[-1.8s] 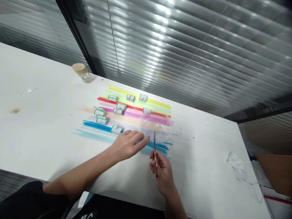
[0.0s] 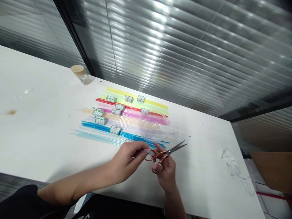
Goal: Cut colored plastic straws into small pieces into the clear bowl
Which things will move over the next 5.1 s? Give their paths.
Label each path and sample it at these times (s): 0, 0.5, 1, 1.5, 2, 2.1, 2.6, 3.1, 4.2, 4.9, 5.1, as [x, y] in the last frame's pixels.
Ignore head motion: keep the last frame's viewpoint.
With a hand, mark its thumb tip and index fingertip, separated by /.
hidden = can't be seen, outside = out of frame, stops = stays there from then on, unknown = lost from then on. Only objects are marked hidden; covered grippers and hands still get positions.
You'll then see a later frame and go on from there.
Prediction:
rose-gold scissors: [166, 155] [158, 135] [157, 150] [160, 148] [155, 156] [153, 156] [153, 154] [152, 153] [155, 151] stops
pale translucent straw: hidden hidden hidden [142, 129] [146, 131] [146, 131] [148, 133] stops
left hand: [148, 149]/[147, 158] [144, 143]/[145, 149] [149, 160]/[155, 159] [137, 136]/[141, 132] [137, 138]/[144, 132] [137, 138]/[145, 131] [136, 140]/[149, 130] [138, 141]/[151, 132] [137, 136]/[149, 130] [143, 139]/[150, 132] [139, 138]/[149, 130]
right hand: [155, 168]/[155, 147] [164, 159]/[165, 155] [162, 161]/[161, 155] [156, 160]/[160, 157] [148, 161]/[150, 161] [148, 159]/[149, 162] [146, 156]/[151, 161] [144, 158]/[149, 163] [149, 155]/[152, 165] stops

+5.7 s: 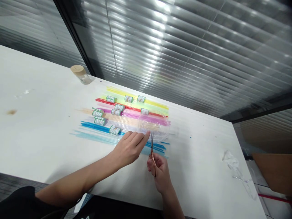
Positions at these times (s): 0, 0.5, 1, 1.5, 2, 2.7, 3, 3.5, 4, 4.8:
rose-gold scissors: [152, 154] [155, 151] [164, 153] [171, 154] [157, 153] [155, 153] [155, 153] [154, 153] [153, 150] [152, 151]
pale translucent straw: [150, 134] [150, 134] [155, 149] [147, 146] [144, 137] stops
left hand: [139, 140]/[150, 133] [139, 139]/[149, 133] [147, 155]/[156, 148] [145, 147]/[140, 148] [138, 137]/[134, 143] stops
right hand: [147, 158]/[151, 167] [148, 155]/[151, 165] [154, 153]/[155, 163] [161, 153]/[160, 161] [152, 158]/[149, 161] [149, 156]/[150, 164] [148, 156]/[151, 165] [148, 156]/[152, 164] [148, 154]/[155, 167] [147, 155]/[154, 167]

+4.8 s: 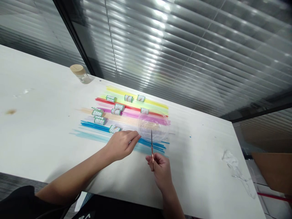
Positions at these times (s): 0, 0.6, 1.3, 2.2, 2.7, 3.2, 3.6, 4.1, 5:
rose-gold scissors: [152, 150] [151, 153] [149, 154] [158, 155] [165, 154] [154, 155] [154, 152] [153, 151] [150, 153]
pale translucent straw: [144, 135] [144, 137] [145, 138] [148, 154] [147, 151] [144, 135] stops
left hand: [139, 136]/[135, 143] [141, 137]/[136, 144] [142, 138]/[138, 145] [146, 155]/[140, 162] [144, 150]/[136, 158] [140, 136]/[133, 145] [141, 135]/[133, 144] [141, 134]/[131, 142] [142, 134]/[131, 143]
right hand: [147, 154]/[154, 166] [144, 157]/[151, 168] [143, 159]/[151, 169] [150, 156]/[153, 167] [157, 154]/[158, 165] [146, 160]/[148, 165] [147, 156]/[152, 166] [147, 155]/[156, 167] [146, 158]/[153, 167]

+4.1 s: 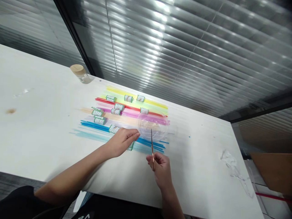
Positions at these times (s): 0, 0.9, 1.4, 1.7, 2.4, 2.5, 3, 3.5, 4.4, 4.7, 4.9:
rose-gold scissors: [152, 150] [150, 153] [152, 152] [151, 151] [151, 152] [151, 153] [152, 152] [153, 152] [153, 149] [153, 147] [159, 146]
pale translucent straw: [143, 133] [143, 134] [145, 136] [144, 134] [146, 137] [147, 137] [148, 136] [149, 132] [151, 132] [152, 132] [151, 136]
left hand: [141, 133]/[131, 142] [141, 134]/[131, 142] [143, 136]/[132, 144] [142, 134]/[132, 143] [145, 137]/[135, 145] [145, 137]/[135, 145] [147, 136]/[137, 145] [149, 131]/[138, 139] [152, 132]/[141, 139] [153, 131]/[142, 139] [153, 136]/[142, 144]
right hand: [147, 154]/[156, 167] [145, 157]/[152, 167] [146, 156]/[153, 166] [147, 154]/[154, 167] [146, 157]/[153, 167] [146, 157]/[153, 167] [147, 156]/[155, 167] [149, 155]/[153, 165] [148, 151]/[153, 162] [148, 149]/[154, 160] [153, 146]/[155, 158]

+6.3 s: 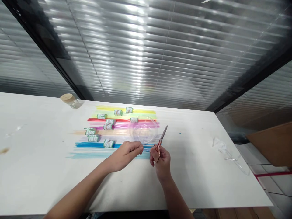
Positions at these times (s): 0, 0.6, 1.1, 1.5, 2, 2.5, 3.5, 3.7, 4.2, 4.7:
rose-gold scissors: [159, 145] [145, 153] [146, 151] [146, 150] [144, 152] [144, 152] [182, 155] [213, 155] [221, 160] [220, 160]
pale translucent straw: [144, 147] [140, 138] [141, 138] [139, 135] [141, 138] [142, 138] hidden hidden hidden hidden
left hand: [144, 147]/[136, 156] [139, 139]/[134, 148] [139, 139]/[134, 148] [139, 136]/[133, 145] [141, 138]/[137, 147] [141, 138]/[136, 148] [142, 129]/[140, 128] [164, 131]/[162, 131] [204, 138]/[206, 139] [205, 130]/[203, 132]
right hand: [152, 147]/[152, 156] [141, 157]/[145, 165] [142, 156]/[146, 164] [142, 153]/[148, 165] [140, 156]/[146, 165] [141, 155]/[145, 165] [179, 156]/[182, 168] [207, 156]/[209, 168] [216, 161]/[216, 173] [215, 160]/[215, 172]

